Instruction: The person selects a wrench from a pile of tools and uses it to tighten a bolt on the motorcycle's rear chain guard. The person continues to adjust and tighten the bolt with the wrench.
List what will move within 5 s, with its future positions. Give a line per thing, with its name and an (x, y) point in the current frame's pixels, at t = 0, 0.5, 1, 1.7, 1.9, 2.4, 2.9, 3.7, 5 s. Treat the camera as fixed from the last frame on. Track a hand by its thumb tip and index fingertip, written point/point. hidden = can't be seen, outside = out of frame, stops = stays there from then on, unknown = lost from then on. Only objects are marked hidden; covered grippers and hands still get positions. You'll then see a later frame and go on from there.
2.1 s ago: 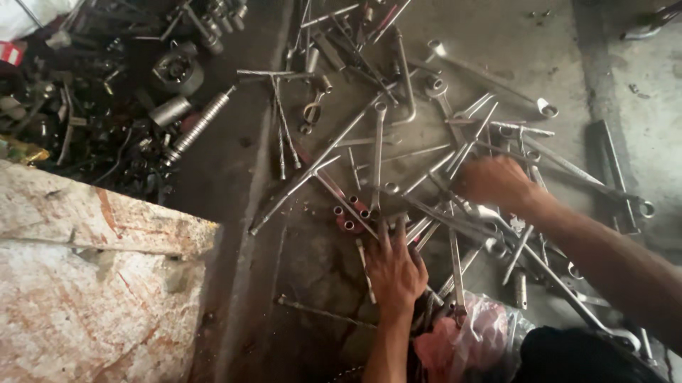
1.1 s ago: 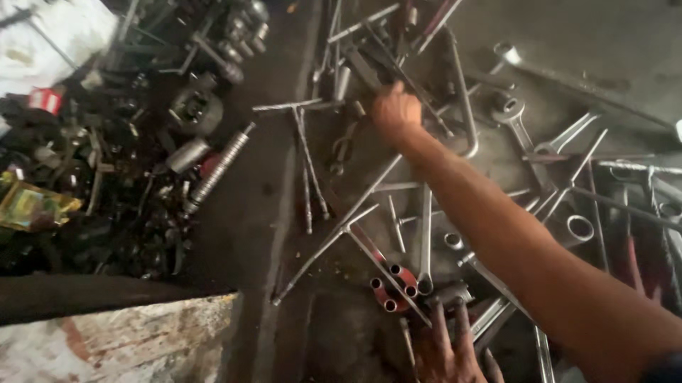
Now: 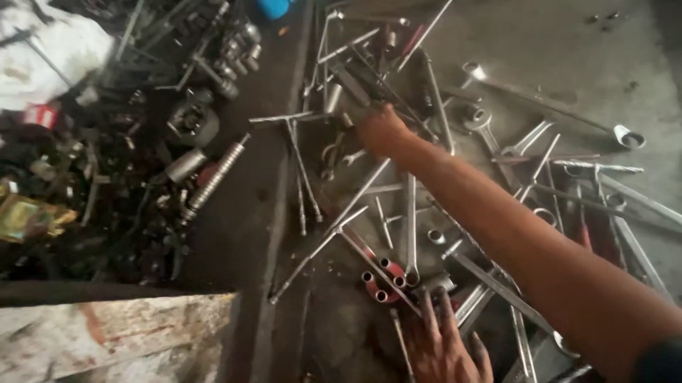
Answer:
small steel combination wrench: (360, 153) (557, 159) outside outside outside outside outside hidden hidden
left hand: (476, 334)/(440, 287) (490, 331)/(467, 279) outside outside outside outside outside outside outside
right hand: (377, 150)/(369, 130) (624, 166)/(590, 158) unknown

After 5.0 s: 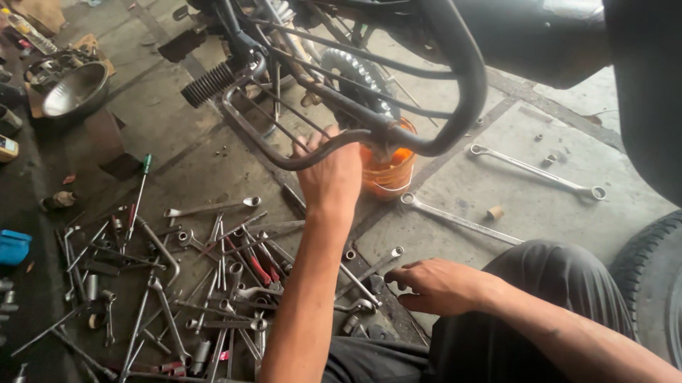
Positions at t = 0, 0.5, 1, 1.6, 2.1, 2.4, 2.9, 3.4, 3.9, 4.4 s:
small steel combination wrench: hidden hidden hidden (360, 164) (342, 161) (345, 162) (351, 163) (356, 163) hidden hidden
left hand: (350, 142)/(352, 148) (355, 145)/(357, 144) (350, 145)/(349, 150) (363, 153)/(362, 143) (338, 167)/(346, 147) (345, 148)/(345, 150) (335, 147)/(337, 148) (360, 155)/(360, 147) (339, 147)/(344, 143) (363, 142)/(352, 147)

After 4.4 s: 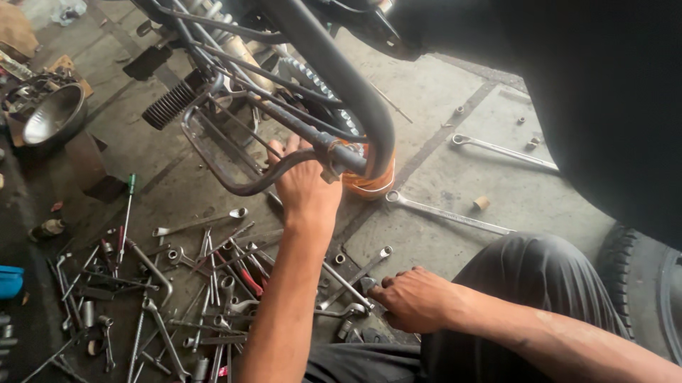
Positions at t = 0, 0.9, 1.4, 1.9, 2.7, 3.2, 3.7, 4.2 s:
small steel combination wrench: hidden hidden hidden (326, 175) (316, 171) (309, 169) (332, 182) (314, 192)
left hand: (332, 153)/(322, 158) (315, 144)/(325, 142) (314, 170)/(317, 163) (337, 165)/(333, 157) (336, 151)/(330, 154) (320, 168)/(314, 165) (339, 166)/(338, 159) (315, 185)/(313, 174)
right hand: (393, 315)/(377, 295) (361, 178)/(366, 161) (353, 183)/(356, 158) (356, 180)/(357, 163) (353, 172)/(356, 153) (350, 179)/(351, 152) (356, 167)/(355, 158) (353, 172)/(353, 149)

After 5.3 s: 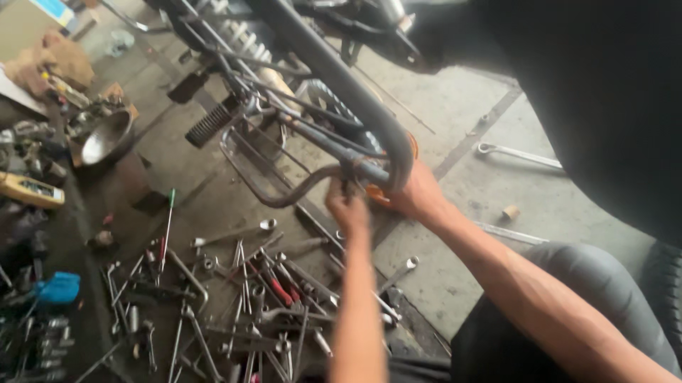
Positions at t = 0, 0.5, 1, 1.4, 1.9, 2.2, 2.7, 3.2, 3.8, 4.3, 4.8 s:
small steel combination wrench: (347, 190) hidden hidden hidden hidden hidden (339, 196) (339, 204) hidden hidden hidden
left hand: (349, 167)/(349, 155) (342, 183)/(345, 179) (334, 176)/(340, 173) (349, 171)/(343, 176) (339, 174)/(333, 180) (342, 172)/(337, 178) (343, 174)/(343, 166) (342, 188)/(338, 181) (347, 174)/(341, 184) (343, 179)/(338, 187) (343, 178)/(338, 181)
right hand: (366, 185)/(366, 161) (367, 185)/(362, 162) (363, 185)/(363, 161) (367, 186)/(364, 170) (370, 189)/(372, 171) (369, 187)/(372, 171) (372, 189)/(372, 176) (370, 188)/(370, 172) (367, 185)/(367, 165) stops

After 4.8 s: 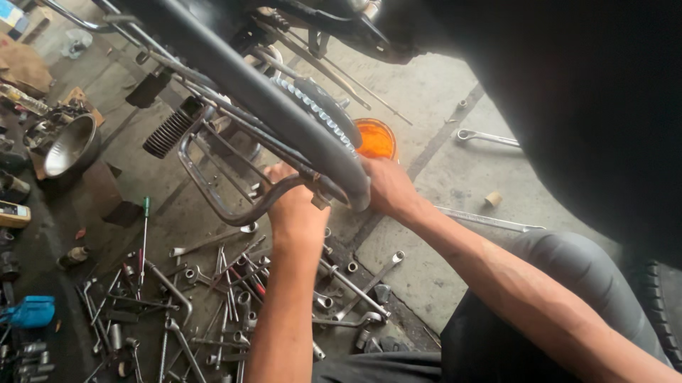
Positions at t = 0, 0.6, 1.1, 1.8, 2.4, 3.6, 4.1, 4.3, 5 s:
left hand: (319, 177)/(314, 180) (335, 175)/(327, 166) (326, 181)/(317, 174) (321, 174)/(316, 173) (319, 178)/(318, 183) (349, 232)/(344, 222) (302, 184)/(308, 183) (323, 177)/(321, 178) (319, 180)/(320, 176)
right hand: (346, 184)/(342, 161) (351, 184)/(351, 171) (350, 180)/(340, 160) (336, 188)/(337, 163) (339, 186)/(346, 158) (350, 197)/(345, 167) (341, 179)/(338, 175) (336, 178)/(337, 174) (339, 188)/(351, 163)

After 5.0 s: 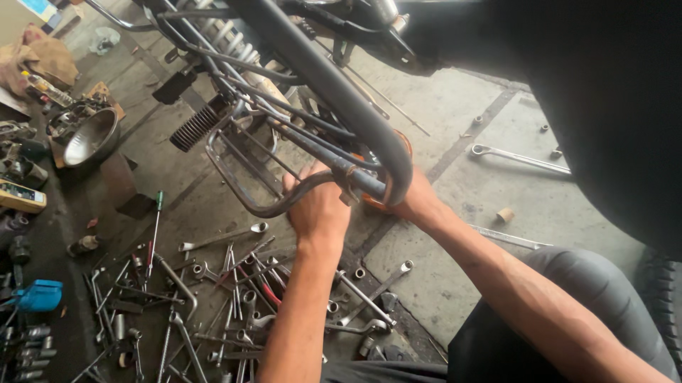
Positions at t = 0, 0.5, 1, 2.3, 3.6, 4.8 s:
left hand: (341, 179)/(341, 176) (340, 179)/(337, 180) (346, 175)/(341, 170) (331, 191)/(332, 188) (340, 187)/(337, 189) (341, 180)/(332, 190)
right hand: (359, 188)/(372, 166) (359, 188)/(370, 149) (371, 196)/(371, 180) (374, 191)/(375, 180) (370, 191)/(369, 172) (372, 187)/(370, 177)

